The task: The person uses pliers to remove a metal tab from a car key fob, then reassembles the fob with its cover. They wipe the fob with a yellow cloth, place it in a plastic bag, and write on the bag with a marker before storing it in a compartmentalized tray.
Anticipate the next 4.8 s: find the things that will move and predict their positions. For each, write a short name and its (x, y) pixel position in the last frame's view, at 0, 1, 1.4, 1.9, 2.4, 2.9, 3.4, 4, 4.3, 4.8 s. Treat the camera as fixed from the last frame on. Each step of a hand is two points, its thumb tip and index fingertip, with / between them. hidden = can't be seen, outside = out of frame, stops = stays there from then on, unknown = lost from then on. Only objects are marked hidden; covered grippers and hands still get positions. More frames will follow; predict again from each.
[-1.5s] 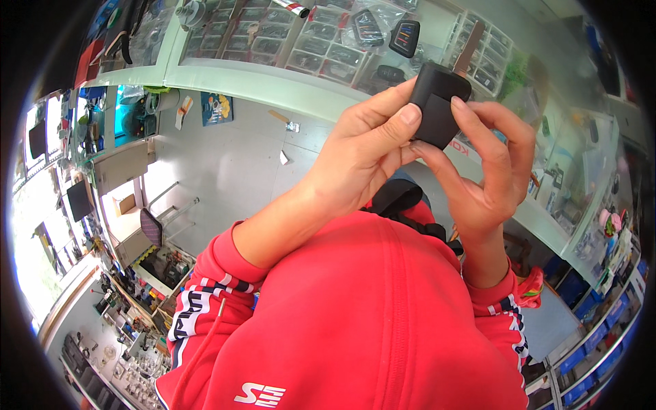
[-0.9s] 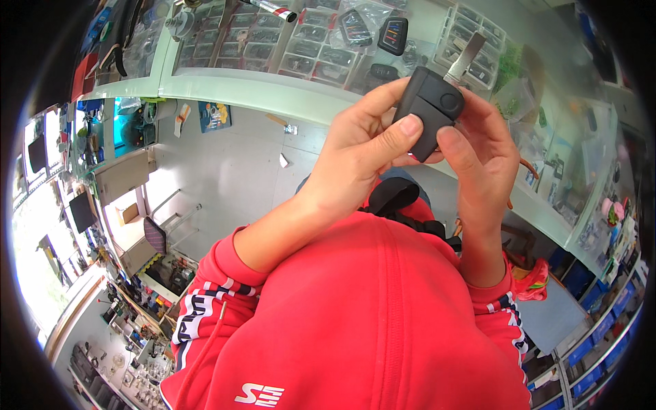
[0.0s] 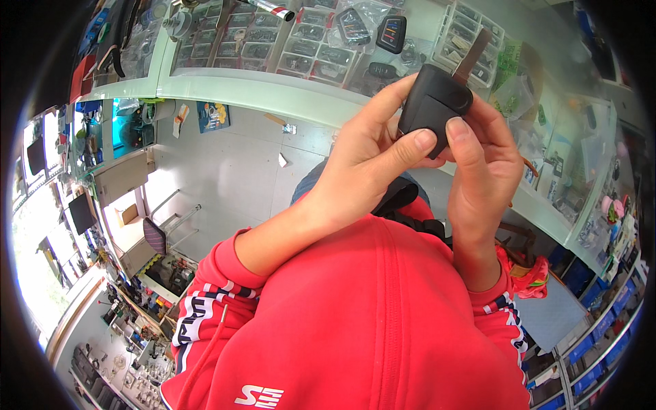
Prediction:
black flip car key fob: (434, 109) (437, 112) (436, 110) (426, 114) (429, 111) (425, 119) (440, 113) (437, 112) (439, 107) (443, 110)
left hand: (429, 126)/(424, 78) (431, 125)/(431, 79) (427, 111)/(436, 85) (410, 99)/(432, 98) (420, 102)/(434, 91) (389, 85)/(451, 118) (416, 100)/(440, 109) (427, 130)/(434, 98) (427, 128)/(434, 90) (432, 136)/(432, 91)
right hand: (452, 126)/(456, 89) (459, 127)/(461, 86) (454, 126)/(463, 84) (432, 138)/(451, 98) (437, 127)/(451, 96) (460, 109)/(444, 69) (471, 90)/(459, 79) (483, 94)/(453, 83) (450, 109)/(430, 83) (454, 111)/(436, 87)

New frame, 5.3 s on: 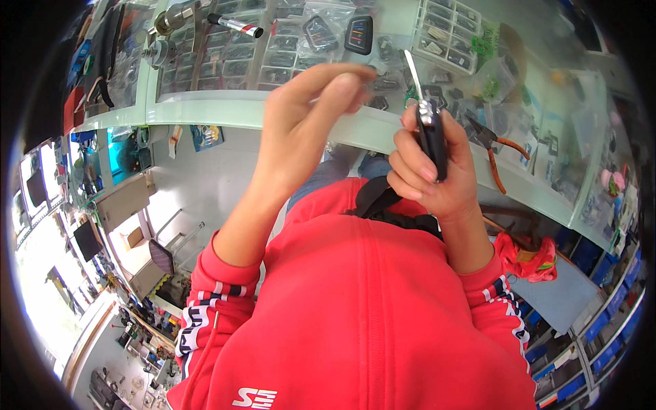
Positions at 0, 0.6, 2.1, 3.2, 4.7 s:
black flip car key fob: (432, 138) (435, 134) (392, 147) (392, 121) (389, 131)
left hand: (353, 78)/(367, 82) (393, 122)/(412, 99) (375, 94)/(377, 56) (380, 149)/(371, 110) (375, 106)/(397, 132)
right hand: (450, 111)/(413, 122) (458, 105)/(417, 107) (398, 120)/(372, 143) (420, 108)/(384, 91) (408, 138)/(413, 117)

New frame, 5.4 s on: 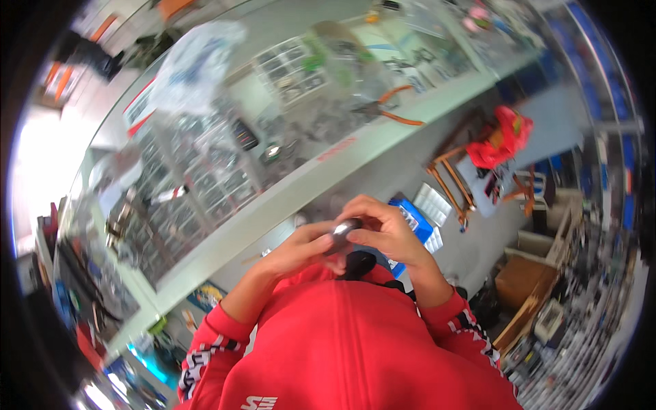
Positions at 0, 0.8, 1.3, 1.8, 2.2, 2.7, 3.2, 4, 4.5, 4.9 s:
black flip car key fob: (344, 233) (462, 205) (466, 181) (453, 205) (439, 222) (411, 270) (404, 294) (407, 305) (455, 333) (455, 317)
yellow cloth: hidden hidden hidden (395, 360) (395, 360) (395, 360) (394, 360) (398, 366) (480, 354) (478, 276)
left hand: (334, 235)/(357, 233) (474, 192)/(455, 215) (474, 168)/(463, 184) (466, 195)/(453, 208) (456, 214)/(443, 225) (422, 266)/(410, 271) (412, 286)/(401, 292) (417, 298)/(404, 303) (466, 327)/(459, 335) (485, 272)/(484, 273)
right hand: (349, 236)/(344, 221) (465, 225)/(463, 202) (444, 231)/(436, 223) (390, 265)/(389, 258) (371, 294)/(370, 289) (385, 372)/(383, 370) (389, 361)/(385, 359) (394, 372)/(392, 369) (445, 367)/(449, 370) (471, 292)/(485, 285)

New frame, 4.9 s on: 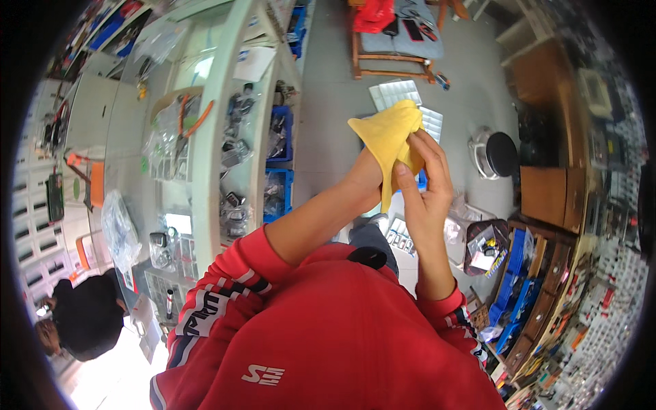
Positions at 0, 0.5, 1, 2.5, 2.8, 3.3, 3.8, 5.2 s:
black flip car key fob: (452, 194) (387, 178) (291, 159) (367, 123) (361, 135) (354, 136) (341, 146) (322, 151)
yellow cloth: (390, 138) (300, 136) (405, 129) (375, 129) (368, 142) (358, 135) (342, 155) (326, 163)
left hand: (400, 124)/(414, 122) (298, 113)/(322, 105) (281, 129)/(297, 141) (268, 151)/(291, 142) (336, 151)/(352, 148) (319, 147)/(337, 134) (295, 148)/(302, 150) (319, 159)/(310, 128)
right hand: (400, 165)/(413, 138) (328, 123)/(334, 116) (442, 104)/(411, 93) (383, 105)/(359, 106) (369, 116)/(354, 120) (357, 123)/(344, 114) (355, 136)/(338, 132) (341, 158)/(331, 138)

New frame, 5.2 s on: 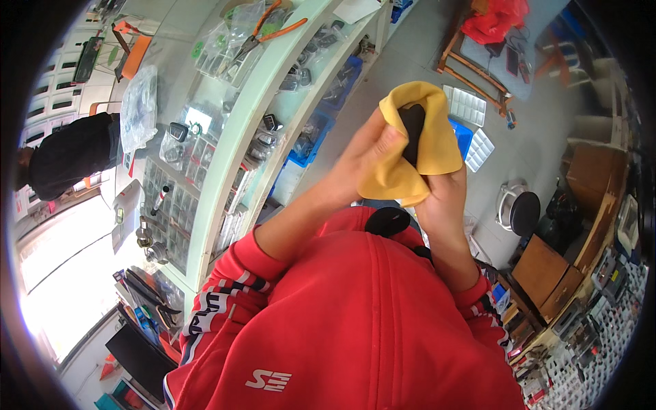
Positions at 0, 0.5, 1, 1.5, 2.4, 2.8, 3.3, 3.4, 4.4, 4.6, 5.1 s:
black flip car key fob: (412, 131) (412, 126) (412, 120) (392, 121) hidden hidden (353, 146) (356, 128) (362, 125) (365, 132) (372, 148)
yellow cloth: (412, 146) (411, 135) (414, 140) (384, 114) (364, 138) (367, 142) (339, 111) (347, 102) (365, 112) (366, 129) (374, 114)
left hand: (413, 140)/(414, 102) (394, 99)/(405, 100) (368, 102)/(410, 119) (329, 74)/(387, 74) (363, 109)/(380, 117) (351, 97)/(382, 124) (329, 97)/(341, 80) (326, 89)/(343, 77) (317, 81)/(381, 89) (324, 80)/(376, 109) (329, 72)/(376, 92)
right hand: (424, 147)/(422, 122) (403, 164)/(413, 125) (442, 139)/(428, 118) (419, 149)/(410, 107) (460, 163)/(449, 150) (442, 154)/(424, 146) (375, 168)/(378, 136) (359, 171)/(374, 124) (381, 145)/(377, 187) (384, 181)/(387, 208) (387, 150)/(390, 125)

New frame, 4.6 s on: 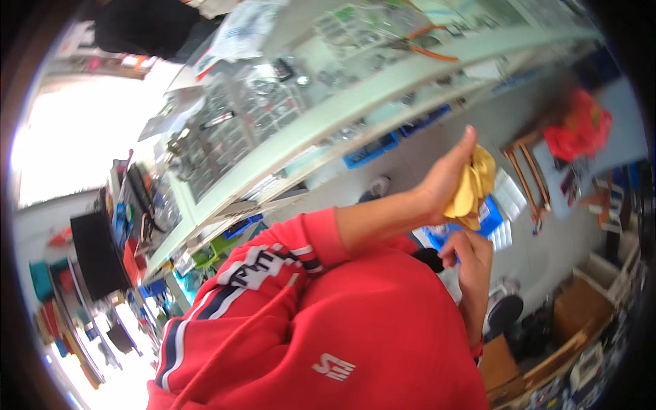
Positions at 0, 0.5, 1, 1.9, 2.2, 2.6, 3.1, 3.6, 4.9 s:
black flip car key fob: (468, 187) (458, 199) (413, 166) (326, 114) (375, 94) (400, 97) (393, 92) (367, 55) hidden
yellow cloth: (472, 186) (476, 175) (461, 142) (328, 100) (369, 77) (391, 84) (377, 80) (364, 56) (408, 52)
orange-handled pliers: (413, 43) (413, 43) (413, 43) (411, 45) outside outside outside stops
left hand: (466, 128)/(486, 175) (465, 121)/(486, 159) (469, 124)/(468, 120) (304, 77)/(331, 83) (334, 63)/(368, 63) (348, 78)/(377, 58) (331, 73)/(366, 54) (312, 69)/(344, 37) (419, 53)/(391, 35)
right hand: (458, 231)/(445, 253) (470, 208)/(478, 190) (453, 177)/(455, 170) (422, 64)/(423, 54) (480, 1)/(483, 0) outside/(479, 1) (408, 49)/(411, 44) (373, 57)/(378, 49) (405, 40)/(392, 34)

